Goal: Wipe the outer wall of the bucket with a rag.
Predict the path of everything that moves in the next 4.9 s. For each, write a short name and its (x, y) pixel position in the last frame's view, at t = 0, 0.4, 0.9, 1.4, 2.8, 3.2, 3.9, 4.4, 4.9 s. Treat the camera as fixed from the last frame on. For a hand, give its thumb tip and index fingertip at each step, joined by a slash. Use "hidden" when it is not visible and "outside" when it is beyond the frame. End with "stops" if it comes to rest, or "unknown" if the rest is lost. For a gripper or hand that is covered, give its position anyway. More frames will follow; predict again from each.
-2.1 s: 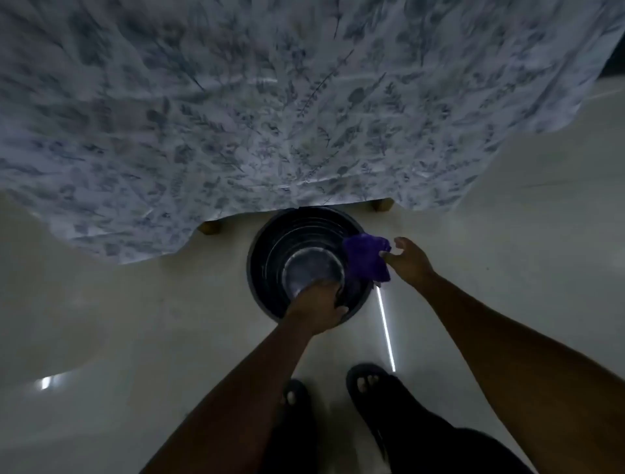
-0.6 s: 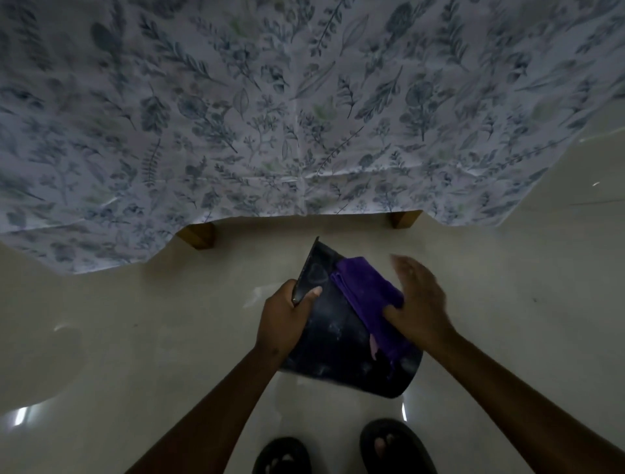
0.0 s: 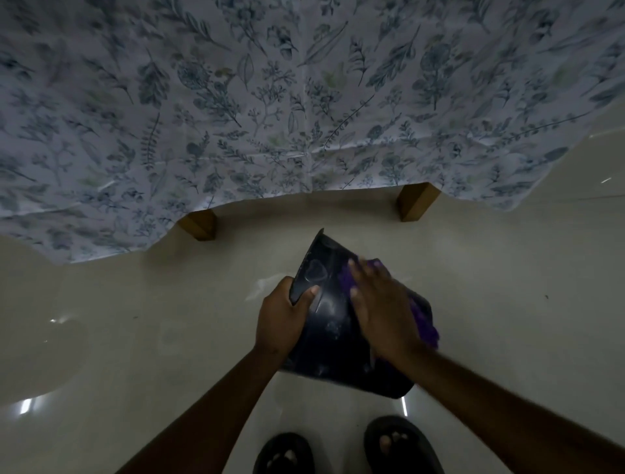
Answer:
black plastic bucket: (350, 323) (353, 315) (356, 314) (356, 312) (355, 303) (357, 295) (356, 288) (359, 293) (348, 299)
purple rag: (388, 305) (384, 305) (385, 302) (381, 306) (388, 289) (383, 294) (388, 277) (372, 303) (367, 303)
left hand: (313, 283)/(306, 288) (314, 279)/(309, 285) (317, 272)/(311, 279) (318, 261)/(310, 268) (320, 261)/(314, 265) (321, 251)/(316, 255) (324, 242)/(316, 246) (322, 245)/(318, 250) (319, 239)/(312, 248)
right hand: (354, 292)/(351, 269) (358, 250)/(356, 241) (344, 281)/(346, 257) (346, 296)/(344, 268) (364, 243)/(361, 232) (351, 281)/(350, 254) (369, 244)/(369, 231) (341, 307)/(342, 273) (330, 309)/(332, 273)

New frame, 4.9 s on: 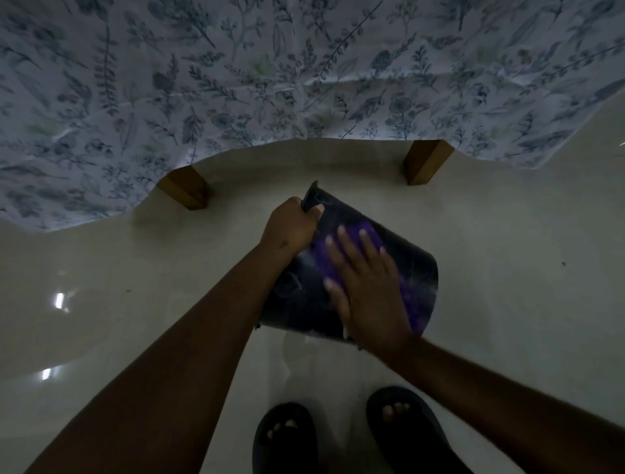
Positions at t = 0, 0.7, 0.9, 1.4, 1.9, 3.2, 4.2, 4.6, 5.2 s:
black plastic bucket: (350, 269) (355, 254) (352, 259) (354, 258) (347, 288) (357, 264) (343, 293) (349, 284) (351, 280)
purple rag: (371, 274) (376, 260) (386, 241) (386, 247) (378, 276) (390, 253) (381, 270) (384, 274) (381, 288)
left hand: (317, 203)/(309, 214) (313, 202)/(312, 206) (314, 205)/(310, 212) (317, 192)/(313, 198) (320, 203)/(315, 217) (324, 209)/(323, 207) (312, 237)/(307, 240) (319, 216)/(317, 221) (322, 208)/(323, 215)
right hand: (330, 280)/(331, 241) (342, 267)/(340, 233) (368, 185)/(363, 181) (356, 228)/(356, 200) (344, 257)/(345, 226) (376, 199)/(373, 189) (363, 216)/(356, 214) (354, 252)/(358, 224) (343, 291)/(346, 251)

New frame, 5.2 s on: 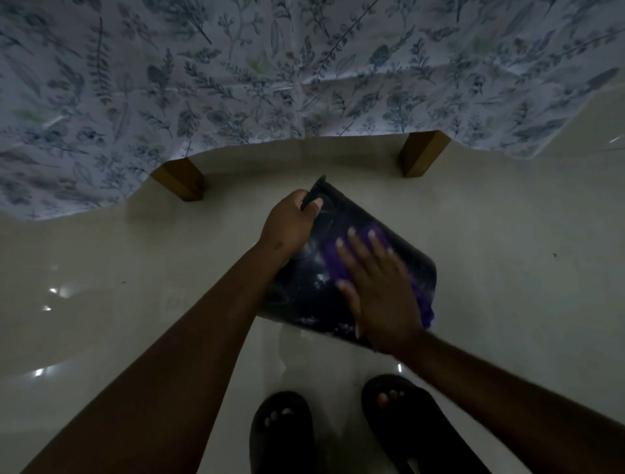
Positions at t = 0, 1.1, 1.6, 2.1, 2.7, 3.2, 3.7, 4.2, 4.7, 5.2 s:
black plastic bucket: (348, 269) (358, 245) (354, 255) (353, 258) (355, 254) (355, 248) (354, 250) (347, 268) (349, 263) (348, 258)
purple rag: (377, 276) (370, 276) (392, 241) (397, 242) (378, 248) (360, 268) (388, 235) (381, 251) (372, 259) (360, 275)
left hand: (319, 196)/(319, 205) (315, 203)/(316, 206) (311, 204)/(311, 209) (307, 217)/(310, 217) (312, 203)/(314, 205) (312, 201)/(312, 207) (313, 197)/(313, 204) (316, 225)/(314, 222) (315, 209)/(310, 209) (316, 203)/(311, 207)
right hand: (340, 278)/(342, 239) (335, 302)/(334, 263) (357, 222)/(367, 201) (389, 184)/(386, 209) (348, 236)/(353, 206) (324, 291)/(329, 249) (381, 182)/(377, 185) (370, 200)/(360, 193) (339, 249)/(349, 217) (318, 289)/(338, 244)

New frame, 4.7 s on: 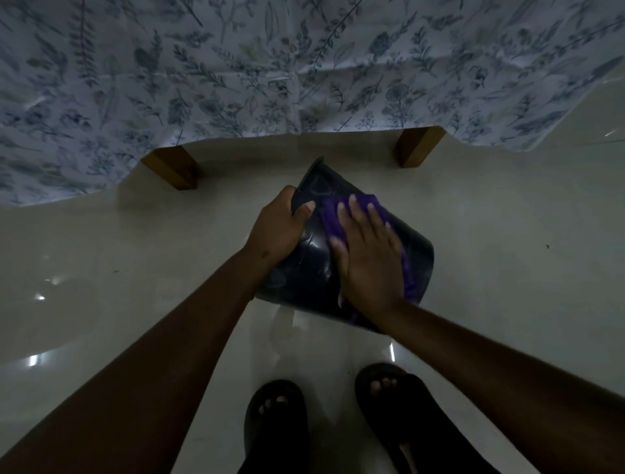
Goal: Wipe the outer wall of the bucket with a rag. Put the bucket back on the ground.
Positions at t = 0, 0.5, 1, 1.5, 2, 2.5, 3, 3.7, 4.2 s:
black plastic bucket: (344, 252) (343, 247) (346, 253) (351, 244) (347, 246) (354, 238) (350, 238) (349, 238) (335, 244)
purple rag: (367, 248) (355, 264) (385, 227) (349, 264) (362, 231) (348, 258) (380, 218) (375, 224) (405, 228)
left hand: (310, 197)/(305, 197) (311, 191)/(306, 196) (311, 195)/(306, 200) (321, 179)/(315, 183) (319, 180)/(311, 186) (311, 188)/(311, 184) (311, 191)/(315, 182) (311, 188)/(311, 179) (335, 226)/(330, 213)
right hand: (335, 238)/(345, 205) (312, 278)/(333, 233) (376, 174)/(374, 201) (315, 284)/(331, 239) (335, 218)/(348, 190) (317, 283)/(323, 238) (371, 166)/(370, 171) (358, 182)/(363, 166) (389, 203)/(391, 199)

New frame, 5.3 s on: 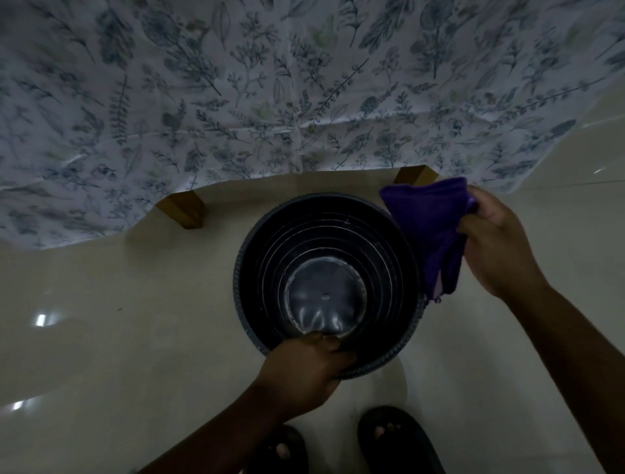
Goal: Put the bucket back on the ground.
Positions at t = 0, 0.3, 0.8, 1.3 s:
purple rag: (432, 225) (393, 265) (400, 265) (409, 265)
left hand: (335, 379)/(356, 364) (333, 381)/(353, 368) (332, 385)/(349, 375) (346, 374)/(334, 330)
right hand: (448, 226)/(434, 190) (397, 298)/(368, 282) (397, 284)/(411, 251) (396, 298)/(417, 262)

